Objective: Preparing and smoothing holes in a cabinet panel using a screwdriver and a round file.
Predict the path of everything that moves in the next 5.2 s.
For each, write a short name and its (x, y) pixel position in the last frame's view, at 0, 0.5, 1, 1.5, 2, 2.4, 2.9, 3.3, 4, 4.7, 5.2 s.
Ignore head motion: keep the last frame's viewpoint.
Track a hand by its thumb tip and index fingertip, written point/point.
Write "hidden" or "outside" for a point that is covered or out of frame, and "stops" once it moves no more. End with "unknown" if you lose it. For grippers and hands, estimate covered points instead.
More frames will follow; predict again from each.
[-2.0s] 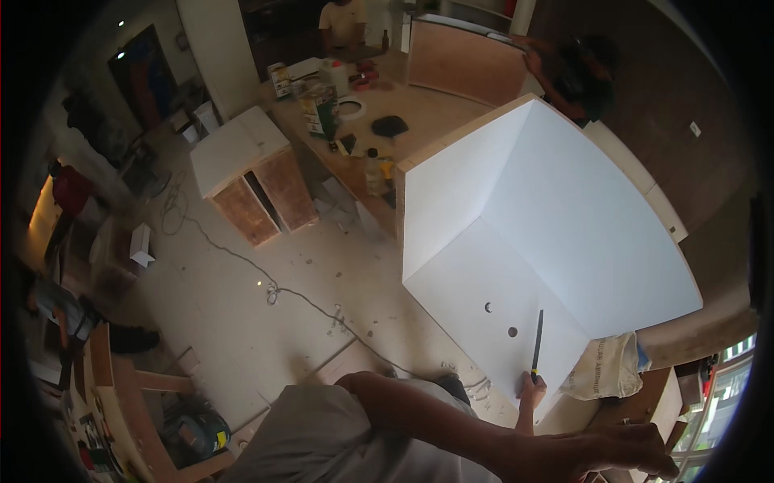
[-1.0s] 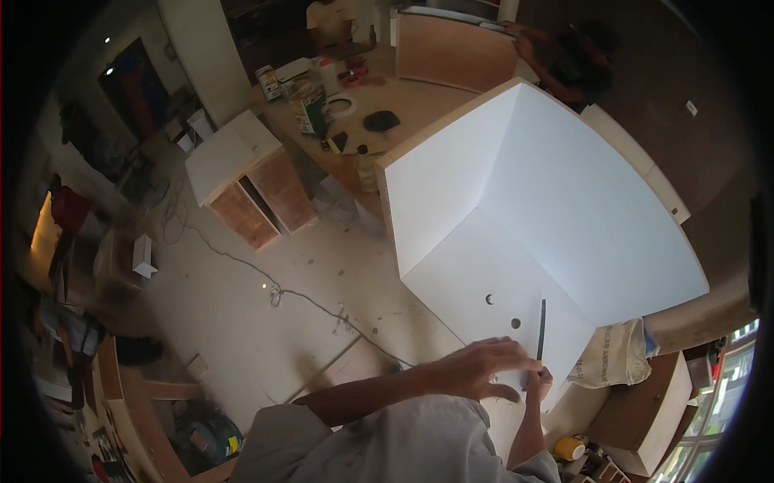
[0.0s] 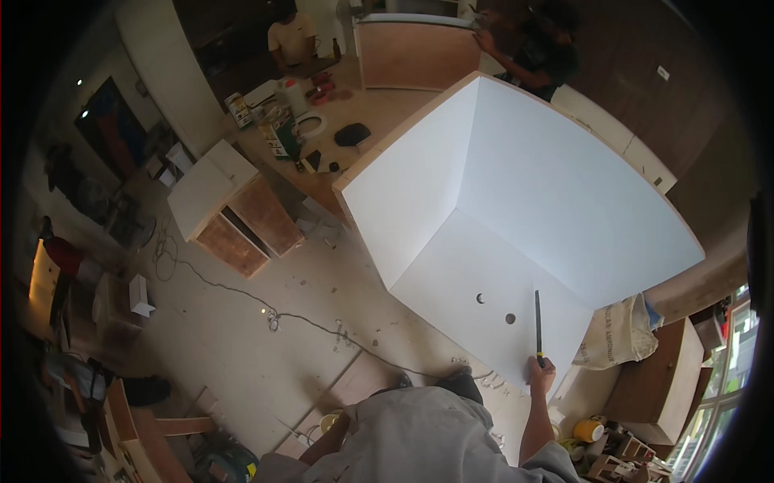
metal file with black and yellow handle: (538, 333) (539, 334) (538, 333) (538, 332) (535, 338) (525, 341) (505, 335) (510, 326) (508, 309) (509, 296) (507, 296)
right hand: (533, 355)/(534, 365) (533, 355)/(534, 365) (532, 355)/(534, 366) (533, 353)/(534, 363) (529, 360)/(531, 370) (525, 360)/(525, 368) (519, 363)/(524, 356) (529, 344)/(533, 334) (539, 323)/(531, 306) (528, 310)/(521, 293) (524, 311)/(520, 294)

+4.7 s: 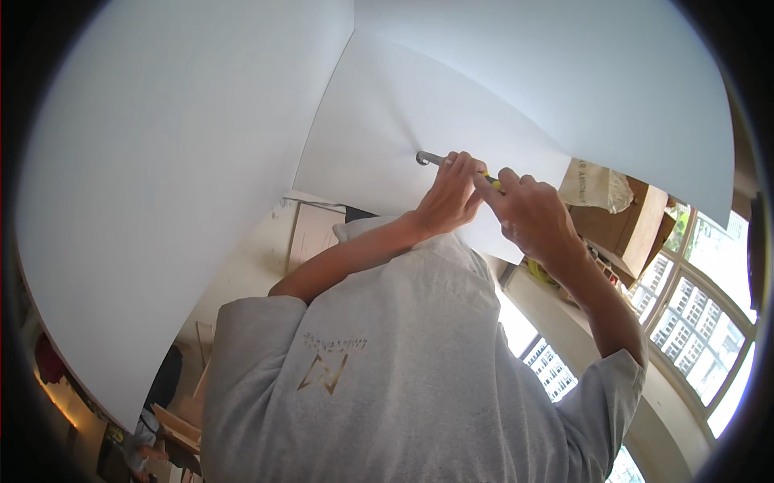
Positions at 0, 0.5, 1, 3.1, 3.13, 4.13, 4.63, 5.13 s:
metal file with black and yellow handle: (469, 171) (466, 168) (466, 169) (456, 160) (457, 156) (464, 164) stops
left hand: (483, 185)/(486, 170) (492, 167)/(472, 177) (493, 165)/(475, 176) (476, 158)/(465, 159) (477, 158)/(465, 160) (493, 166)/(477, 170) (492, 164)/(473, 175) (487, 171)/(470, 174)
right hand: (502, 203)/(490, 176) (495, 200)/(487, 172) (495, 198)/(485, 170) (483, 170)/(473, 159) (486, 169)/(477, 159) (493, 185)/(484, 173) stops

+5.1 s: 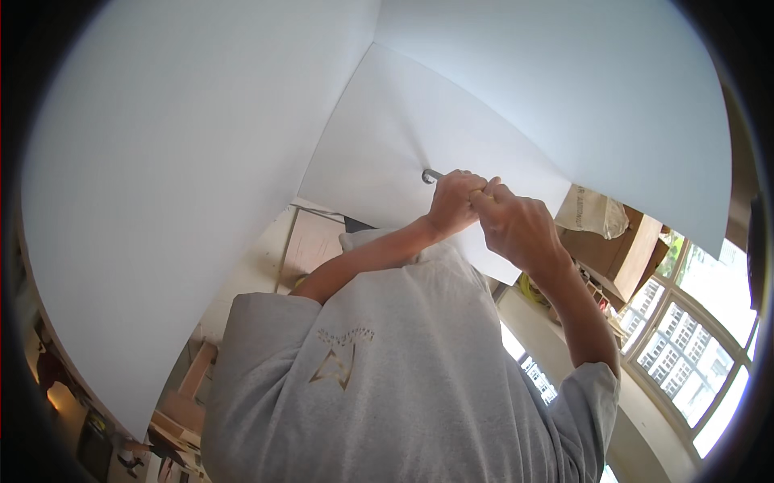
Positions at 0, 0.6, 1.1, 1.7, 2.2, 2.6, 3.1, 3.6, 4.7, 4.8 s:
metal file with black and yellow handle: (467, 187) (468, 189) (463, 179) (453, 170) (464, 184) stops
left hand: (490, 193)/(473, 196) (497, 185)/(473, 200) (486, 183)/(470, 189) (481, 170)/(469, 171) (495, 187)/(483, 185) (492, 188)/(477, 193) (494, 189)/(479, 191) (497, 183)/(476, 190) (504, 184)/(486, 185) (505, 186)/(486, 187)
right hand: (493, 208)/(486, 195) (495, 213)/(488, 198) (495, 204)/(484, 194) (480, 172)/(475, 166) (499, 196)/(497, 191) (495, 207)/(487, 198) (499, 206)/(487, 187) (502, 202)/(495, 185) (500, 195)/(482, 180) (501, 199)/(484, 181)

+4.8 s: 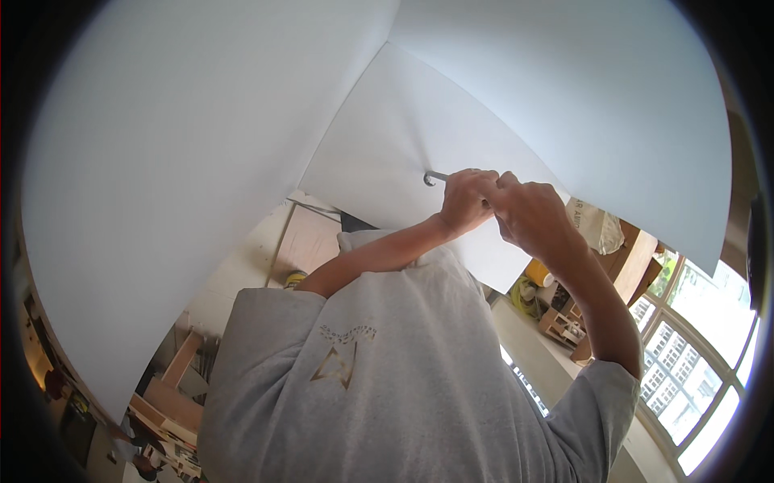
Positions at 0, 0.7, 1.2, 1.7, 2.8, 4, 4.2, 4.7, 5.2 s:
metal file with black and yellow handle: (472, 188) (471, 196) (468, 189) (471, 194) (473, 199) stops
left hand: (506, 192)/(487, 193) (498, 202)/(479, 205) (503, 205)/(484, 204) (497, 200)/(477, 203) (503, 208)/(480, 209) (506, 220)/(491, 220) (495, 219)/(482, 216) (505, 221)/(483, 221) (503, 222)/(482, 218)
right hand: (502, 204)/(487, 186) (498, 222)/(488, 205) (502, 214)/(495, 200) (498, 224)/(488, 207) (498, 231)/(491, 212) (503, 233)/(501, 216) (499, 224)/(497, 209) (500, 241)/(495, 230) (502, 234)/(500, 219)

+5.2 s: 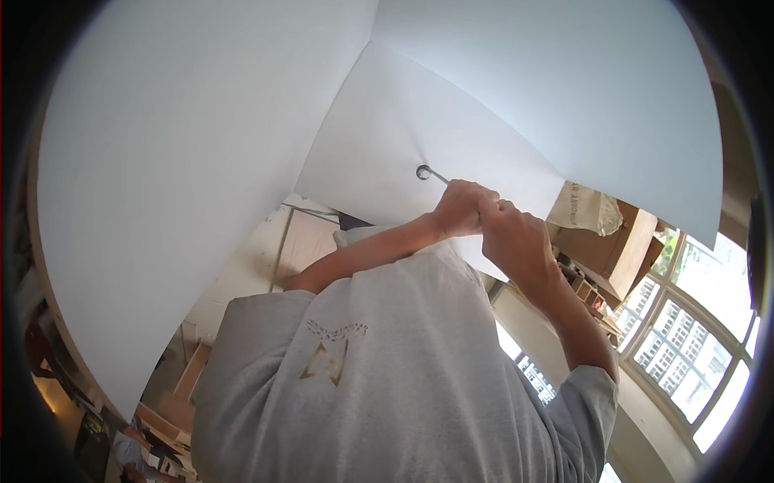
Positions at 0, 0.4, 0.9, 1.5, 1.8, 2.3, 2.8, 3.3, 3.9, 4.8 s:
metal file with black and yellow handle: (467, 194) (462, 195) (462, 200) (464, 199) (466, 193) (468, 199) (461, 202) (459, 204) (456, 204) (463, 170)
left hand: (499, 211)/(478, 209) (489, 212)/(473, 207) (486, 222)/(476, 217) (482, 226)/(473, 222) (486, 216)/(479, 214) (487, 217)/(484, 219) (477, 229)/(479, 224) (468, 227)/(469, 227) (466, 224)/(468, 222) (486, 181)/(485, 181)
right hand: (498, 222)/(495, 208) (492, 213)/(489, 204) (491, 232)/(493, 227) (492, 214)/(491, 222) (496, 212)/(498, 207) (500, 214)/(507, 215) (496, 235)/(499, 227) (482, 227)/(493, 234) (479, 227)/(490, 236) (501, 189)/(495, 179)

